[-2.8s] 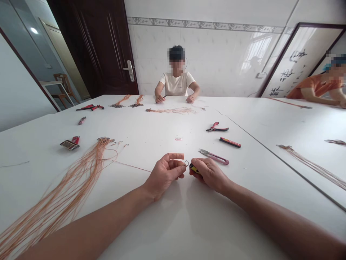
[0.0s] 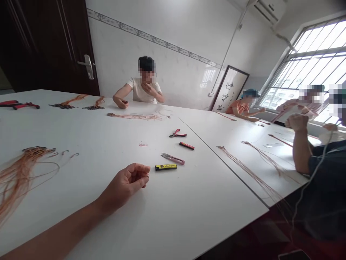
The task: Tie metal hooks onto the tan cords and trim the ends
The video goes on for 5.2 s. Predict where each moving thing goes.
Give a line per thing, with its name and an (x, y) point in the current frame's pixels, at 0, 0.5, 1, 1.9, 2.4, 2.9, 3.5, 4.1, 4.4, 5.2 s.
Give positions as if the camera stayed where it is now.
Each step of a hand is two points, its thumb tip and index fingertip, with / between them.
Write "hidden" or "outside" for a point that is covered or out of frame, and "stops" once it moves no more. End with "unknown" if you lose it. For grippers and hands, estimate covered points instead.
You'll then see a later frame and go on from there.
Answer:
yellow lighter: (166, 167) (166, 167) (166, 167) (166, 167) (166, 167) (166, 167) (166, 167) (166, 167) (166, 167) (158, 163)
metal hook on tan cord: (75, 155) (75, 155) (75, 155) (74, 162) (135, 172) (144, 174) (144, 173) (143, 173) (142, 171) (140, 169)
left hand: (148, 177)/(150, 170) (151, 181)/(152, 178) (150, 184)/(152, 179) (71, 160)/(76, 155) (134, 169)/(134, 159) (146, 178)/(145, 166) (145, 176)/(145, 166) (144, 175)/(145, 167) (144, 173)/(144, 166) (142, 172)/(141, 164)

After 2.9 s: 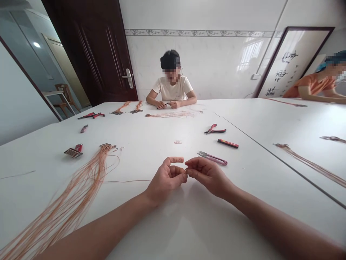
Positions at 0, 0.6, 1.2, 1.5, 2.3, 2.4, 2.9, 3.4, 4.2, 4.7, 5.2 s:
yellow lighter: (209, 166) (209, 166) (209, 166) (209, 166) (198, 159) (199, 160) (193, 173) (192, 175) (205, 168) stops
pink thread snips: (213, 158) (213, 158) (213, 158) (213, 158) (213, 158) (213, 158) (213, 158) (213, 158) (211, 156) (194, 162) (188, 170)
metal hook on tan cord: (186, 170) (185, 169) (185, 169) (184, 167) (181, 165) (181, 165) (181, 164) (182, 166) stops
left hand: (187, 174)/(184, 162) (186, 172)/(184, 162) (185, 171)/(184, 162) (184, 169)/(183, 161) stops
right hand: (189, 171)/(186, 166) (190, 170)/(187, 163) (190, 170)/(187, 161) (197, 164)/(191, 156) (201, 161)/(196, 162) (201, 160)/(198, 164) (192, 163)/(193, 180) (190, 163)/(195, 182) (212, 155)/(212, 156) (196, 165)/(190, 161) (188, 173)/(189, 175)

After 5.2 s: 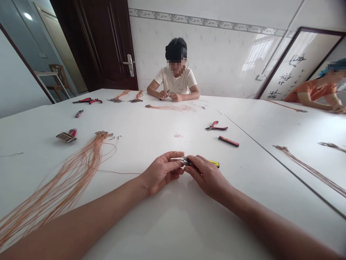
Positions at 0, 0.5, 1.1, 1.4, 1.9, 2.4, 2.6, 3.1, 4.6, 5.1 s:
yellow lighter: (212, 163) (212, 163) (203, 162) (201, 162) (194, 158) (194, 168) (193, 166) (197, 163) (204, 163) (204, 163)
pink thread snips: (190, 163) (211, 148) (219, 155) stops
left hand: (183, 162)/(184, 155) (184, 163)/(183, 155) (183, 163)/(183, 155) (183, 163)/(182, 154) (183, 161)/(181, 153) (185, 163)/(183, 155) (185, 164)/(183, 155) (184, 168)/(182, 157) (189, 175)/(191, 173) (189, 174)/(192, 172)
right hand: (188, 167)/(188, 169) (206, 150)/(206, 148) (200, 161)/(199, 158) (202, 155)/(204, 164) (195, 157)/(193, 167) (192, 159)/(198, 175) (193, 158)/(196, 173) (192, 163)/(193, 166) unknown

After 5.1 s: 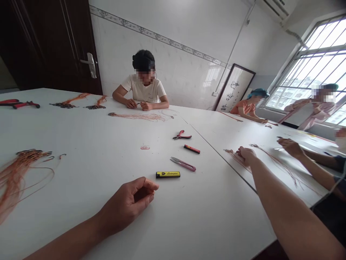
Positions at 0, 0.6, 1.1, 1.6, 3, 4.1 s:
pink thread snips: (183, 164) (183, 164) (183, 164) (183, 164) (183, 164) (178, 158)
metal hook on tan cord: (63, 155) (63, 155) (61, 163) (78, 153) (139, 173) (136, 175)
left hand: (153, 195)/(158, 191) (149, 200)/(155, 191) (61, 161)/(60, 151) (76, 156)/(75, 143) (138, 176)/(137, 165) (136, 178)/(135, 167)

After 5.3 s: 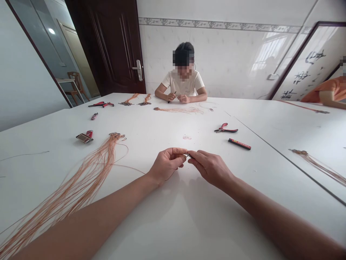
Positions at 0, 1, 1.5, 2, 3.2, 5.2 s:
yellow lighter: hidden (205, 164) (199, 155) (197, 152) (194, 160) (212, 158)
pink thread snips: (192, 157) (216, 154) (225, 153) stops
metal hook on tan cord: (186, 155) (186, 154) (185, 154) (185, 154) (188, 156) outside
left hand: (186, 157)/(187, 153) (186, 158)/(185, 152) (186, 158)/(185, 151) (186, 157)/(185, 151) (188, 159)/(187, 152) (191, 163)/(190, 157)
right hand: (192, 159)/(187, 155) (204, 164)/(206, 161) (195, 155)/(197, 160) (194, 155)/(194, 157) (195, 154)/(197, 167) outside

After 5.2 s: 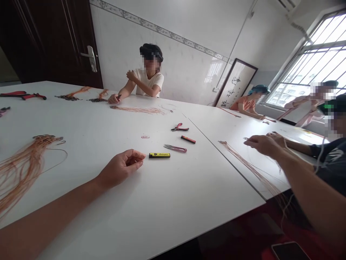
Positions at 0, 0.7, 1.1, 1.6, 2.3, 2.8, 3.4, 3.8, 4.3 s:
metal hook on tan cord: hidden hidden hidden (60, 145) (124, 133) (146, 163) (143, 157) stops
left hand: (142, 163)/(144, 158) (142, 164)/(144, 161) (126, 154)/(128, 150) (58, 147)/(61, 142) (117, 139)/(117, 127) (142, 164)/(143, 151) (142, 159)/(140, 151) stops
right hand: (245, 142)/(249, 143) (226, 134)/(226, 134) (143, 168)/(136, 169) (138, 180)/(130, 184) (144, 166)/(140, 164) (149, 162)/(146, 166) (163, 151)/(161, 153) (173, 150)/(172, 152) (171, 151)/(170, 151)

